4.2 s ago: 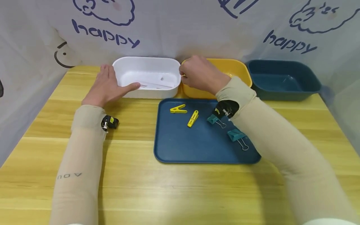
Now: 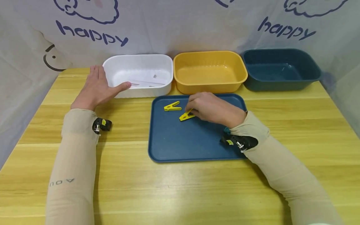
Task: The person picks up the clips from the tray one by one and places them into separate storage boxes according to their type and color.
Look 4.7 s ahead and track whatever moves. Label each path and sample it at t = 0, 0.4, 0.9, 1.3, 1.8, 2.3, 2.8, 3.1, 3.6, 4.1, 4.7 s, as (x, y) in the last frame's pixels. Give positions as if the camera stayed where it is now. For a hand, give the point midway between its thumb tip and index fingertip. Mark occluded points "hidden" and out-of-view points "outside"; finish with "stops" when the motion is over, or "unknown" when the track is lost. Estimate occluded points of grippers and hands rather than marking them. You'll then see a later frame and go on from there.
yellow clothespin: (187, 116) (187, 117) (185, 118) (185, 118) (185, 119) (185, 119) (185, 119) (185, 118) (186, 117) (187, 113) (190, 108)

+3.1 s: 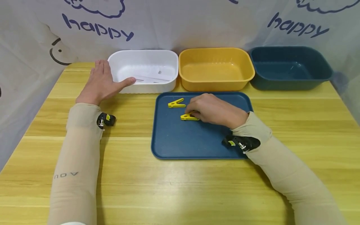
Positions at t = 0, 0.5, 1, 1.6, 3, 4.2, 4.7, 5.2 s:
yellow clothespin: (189, 116) (190, 115) (192, 111) (194, 106) (202, 88) (204, 76) (205, 70) (205, 66)
right hand: (186, 115) (187, 114) (189, 110) (191, 106) (199, 88) (203, 77) (205, 71) (203, 67)

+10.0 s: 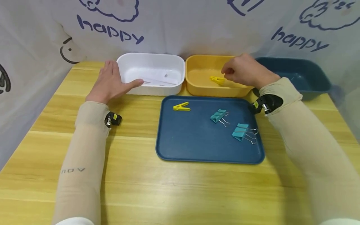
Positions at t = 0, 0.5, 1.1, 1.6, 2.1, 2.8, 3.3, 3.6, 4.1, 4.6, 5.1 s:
right hand: (220, 77) (217, 81) (209, 88) (202, 93) (195, 97) (188, 101) (184, 105) (184, 107) (184, 109) stops

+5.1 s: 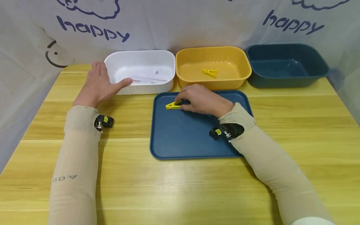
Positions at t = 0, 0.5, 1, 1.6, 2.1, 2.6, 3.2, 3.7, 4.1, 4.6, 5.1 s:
yellow clothespin: (174, 106) (175, 106) (176, 107) (177, 108) (177, 108) (177, 106) (179, 104) (179, 102) (181, 100) (184, 96) (190, 87)
right hand: (176, 107) (177, 107) (178, 106) (179, 107) (179, 107) (179, 106) (181, 103) (182, 102) (183, 100) (186, 97) (192, 90)

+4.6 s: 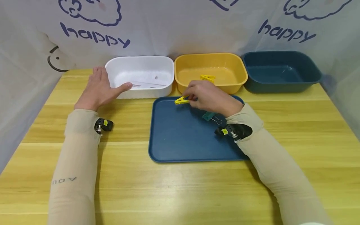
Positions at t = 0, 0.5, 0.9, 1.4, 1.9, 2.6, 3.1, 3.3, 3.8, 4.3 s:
yellow clothespin: (183, 100) (189, 91) (193, 86) (198, 81) (203, 77) (209, 74) (213, 74) (214, 74) (215, 76) (214, 79)
right hand: (184, 101) (190, 94) (195, 89) (200, 84) (205, 81) (210, 77) (213, 75) (214, 75) (214, 77) (214, 79)

